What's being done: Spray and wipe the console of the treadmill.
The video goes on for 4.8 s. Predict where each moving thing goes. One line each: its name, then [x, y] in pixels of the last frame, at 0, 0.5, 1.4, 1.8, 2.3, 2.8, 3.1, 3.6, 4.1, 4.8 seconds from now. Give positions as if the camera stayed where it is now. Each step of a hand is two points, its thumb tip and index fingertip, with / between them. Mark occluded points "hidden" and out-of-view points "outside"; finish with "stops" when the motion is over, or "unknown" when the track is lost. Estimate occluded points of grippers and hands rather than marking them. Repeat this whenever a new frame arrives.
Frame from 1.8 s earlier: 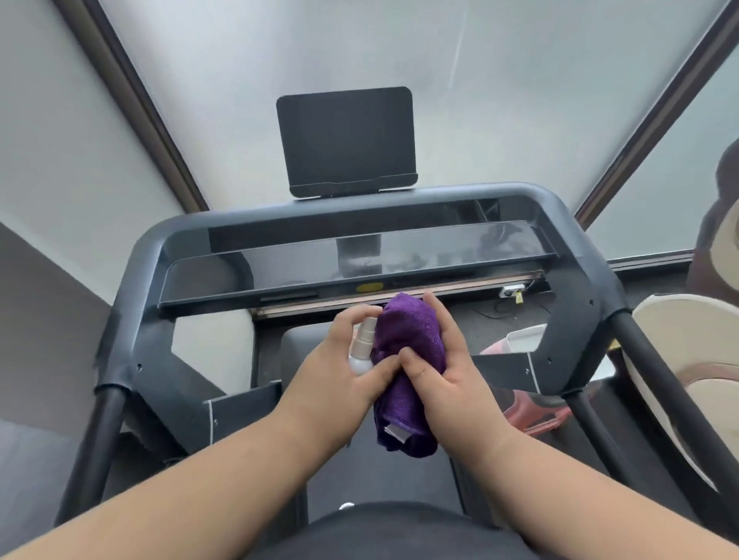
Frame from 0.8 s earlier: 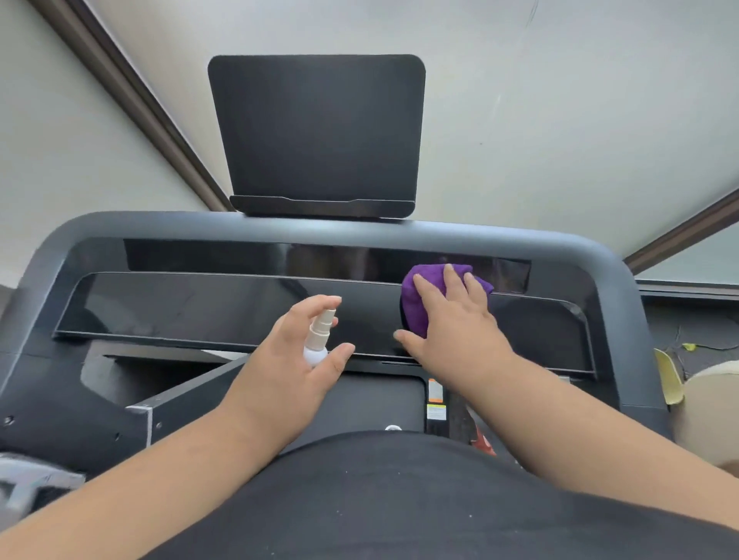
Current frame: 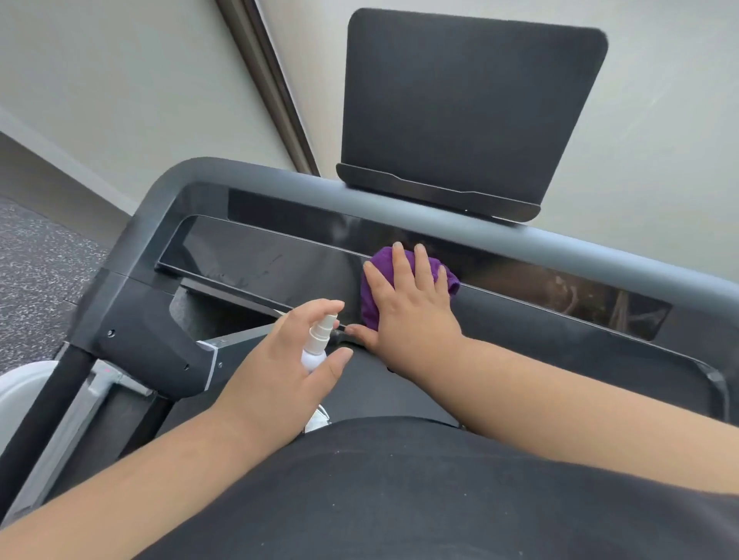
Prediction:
small white spray bottle: [316, 345] [241, 326] [122, 308] [94, 305] [49, 310] [45, 309] [55, 314] [48, 317] [105, 312] [277, 332]
purple cleaning cloth: [398, 286] [392, 298] [266, 261] [224, 254] [196, 237] [225, 271] [189, 251] [185, 245] [276, 270] [386, 289]
left hand: [344, 354]/[345, 309] [272, 336]/[263, 292] [155, 313]/[131, 272] [123, 309]/[106, 266] [78, 313]/[62, 272] [72, 312]/[54, 271] [77, 320]/[71, 277] [78, 322]/[61, 278] [137, 321]/[117, 276] [307, 350]/[307, 304]
right hand: [347, 324]/[373, 262] [346, 342]/[375, 269] [226, 300]/[260, 234] [203, 293]/[215, 227] [168, 274]/[180, 212] [199, 311]/[212, 247] [167, 283]/[171, 232] [159, 266]/[170, 218] [251, 283]/[277, 236] [351, 298]/[364, 262]

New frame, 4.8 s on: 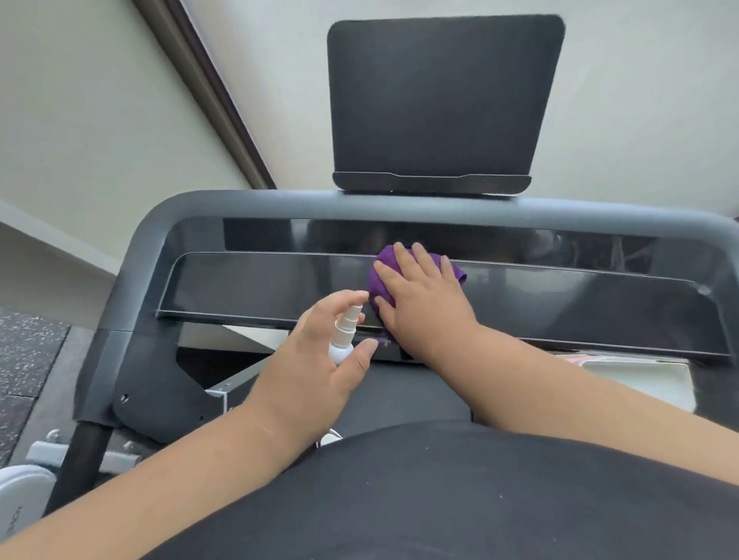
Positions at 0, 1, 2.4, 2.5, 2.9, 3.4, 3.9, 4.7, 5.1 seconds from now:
small white spray bottle: [343, 336] [523, 322] [579, 342] [573, 344] [562, 352] [535, 366] [460, 365] [368, 355] [265, 369]
purple cleaning cloth: [409, 282] [621, 297] [654, 306] [613, 304] [657, 306] [539, 297] [555, 297] [480, 294] [386, 284]
left hand: [373, 348]/[370, 301] [544, 339]/[561, 289] [595, 363]/[622, 316] [588, 364]/[616, 318] [593, 376]/[588, 318] [559, 385]/[562, 328] [479, 373]/[491, 328] [394, 361]/[390, 316] [296, 373]/[282, 329]
right hand: [379, 297]/[380, 261] [596, 306]/[595, 269] [625, 320]/[612, 284] [594, 329]/[577, 294] [632, 318]/[613, 283] [512, 319]/[505, 276] [518, 316]/[519, 268] [436, 335]/[451, 263] [338, 325]/[360, 253]

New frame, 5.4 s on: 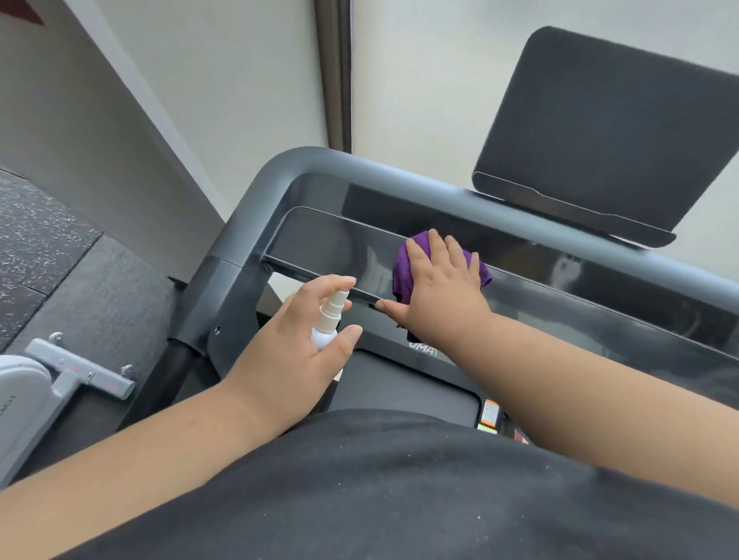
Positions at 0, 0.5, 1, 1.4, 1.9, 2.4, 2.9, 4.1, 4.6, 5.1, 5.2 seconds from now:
small white spray bottle: [328, 322] [224, 314] [261, 301] [308, 294] [304, 300] [259, 300] [258, 301] [343, 242] [471, 287] [623, 337] [633, 344]
purple cleaning cloth: [432, 271] [325, 234] [317, 249] [389, 251] [335, 264] [304, 230] [293, 243] [385, 347] [468, 380] [600, 436] [629, 448]
left hand: [354, 331]/[355, 284] [255, 325]/[246, 281] [290, 310]/[288, 265] [335, 312]/[345, 261] [326, 317]/[337, 269] [284, 312]/[289, 263] [283, 315]/[286, 266] [357, 249]/[362, 222] [480, 295]/[487, 269] [634, 351]/[648, 326] [644, 357]/[653, 335]
right hand: [376, 300]/[412, 236] [281, 272]/[299, 208] [300, 287]/[279, 237] [401, 259]/[397, 217] [349, 284]/[328, 250] [296, 266]/[282, 225] [290, 277]/[275, 238] [389, 371]/[379, 339] [470, 409]/[463, 368] [598, 462]/[598, 420] [626, 473]/[627, 431]

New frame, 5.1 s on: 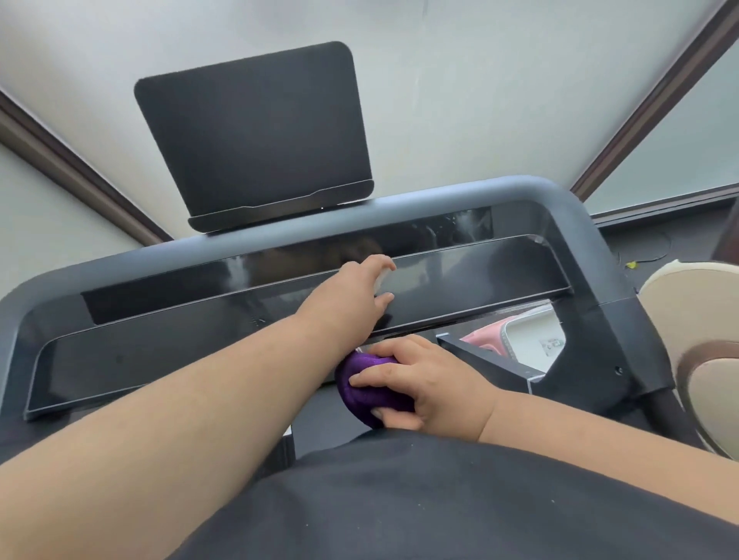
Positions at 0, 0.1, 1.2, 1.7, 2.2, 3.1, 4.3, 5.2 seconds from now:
small white spray bottle: [376, 284] [392, 283] [390, 292] [391, 312] [422, 322] [353, 341] [207, 406] [69, 459]
purple cleaning cloth: [369, 387] [394, 381] [500, 261] [491, 258] [445, 269] [395, 279] [308, 318] [179, 351]
left hand: [389, 290]/[389, 264] [403, 288]/[402, 266] [409, 294]/[404, 257] [410, 318]/[413, 281] [440, 332]/[446, 292] [372, 343]/[365, 303] [232, 400]/[218, 361] [94, 452]/[74, 415]
right hand: [379, 409]/[360, 376] [402, 403]/[384, 370] [487, 280]/[493, 235] [491, 280]/[481, 249] [446, 297]/[437, 260] [385, 322]/[380, 262] [296, 378]/[287, 291] [163, 403]/[165, 316]

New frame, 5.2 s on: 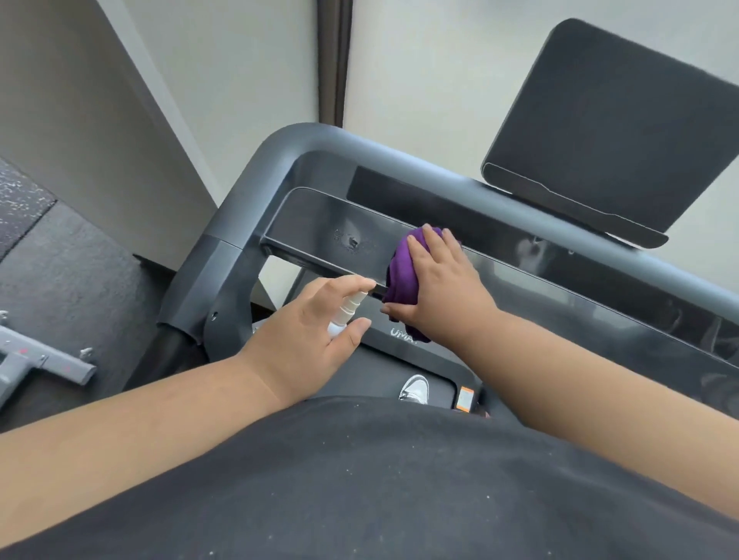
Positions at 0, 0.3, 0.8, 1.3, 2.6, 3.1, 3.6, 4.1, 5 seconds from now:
small white spray bottle: [344, 315] [327, 314] [272, 326] [246, 324] [232, 318] [239, 306] [342, 313] [460, 330] [633, 380]
purple cleaning cloth: [413, 271] [362, 246] [355, 257] [328, 250] [316, 241] [294, 220] [397, 263] [472, 280] [604, 334]
left hand: [363, 323]/[370, 283] [349, 321]/[351, 274] [296, 329]/[295, 282] [270, 329]/[269, 282] [257, 324]/[253, 279] [265, 317]/[269, 267] [358, 323]/[369, 279] [475, 338]/[488, 302] [647, 390]/[665, 353]
right hand: [378, 307]/[413, 233] [332, 277]/[355, 204] [323, 296]/[350, 217] [301, 287]/[327, 210] [288, 271]/[320, 201] [253, 246]/[292, 184] [373, 280]/[396, 230] [449, 295]/[460, 249] [582, 348]/[591, 305]

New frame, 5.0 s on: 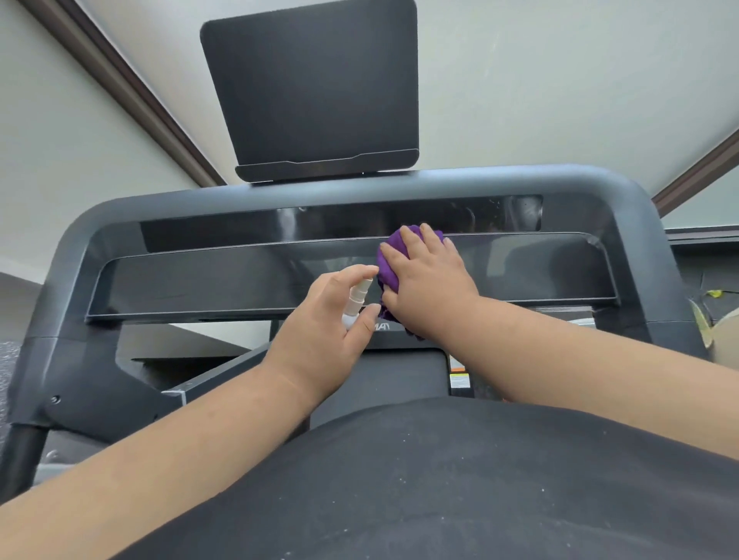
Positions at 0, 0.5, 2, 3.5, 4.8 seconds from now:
small white spray bottle: [352, 306] [409, 308] [418, 320] [445, 324] [252, 338]
purple cleaning cloth: [404, 263] [520, 268] [438, 285] [472, 258] [465, 269]
left hand: [373, 309]/[372, 269] [425, 317]/[435, 276] [439, 324]/[440, 283] [464, 330]/[473, 288] [273, 343]/[269, 303]
right hand: [383, 286]/[387, 242] [505, 282]/[503, 242] [433, 328]/[425, 267] [467, 295]/[465, 250] [461, 275]/[460, 250]

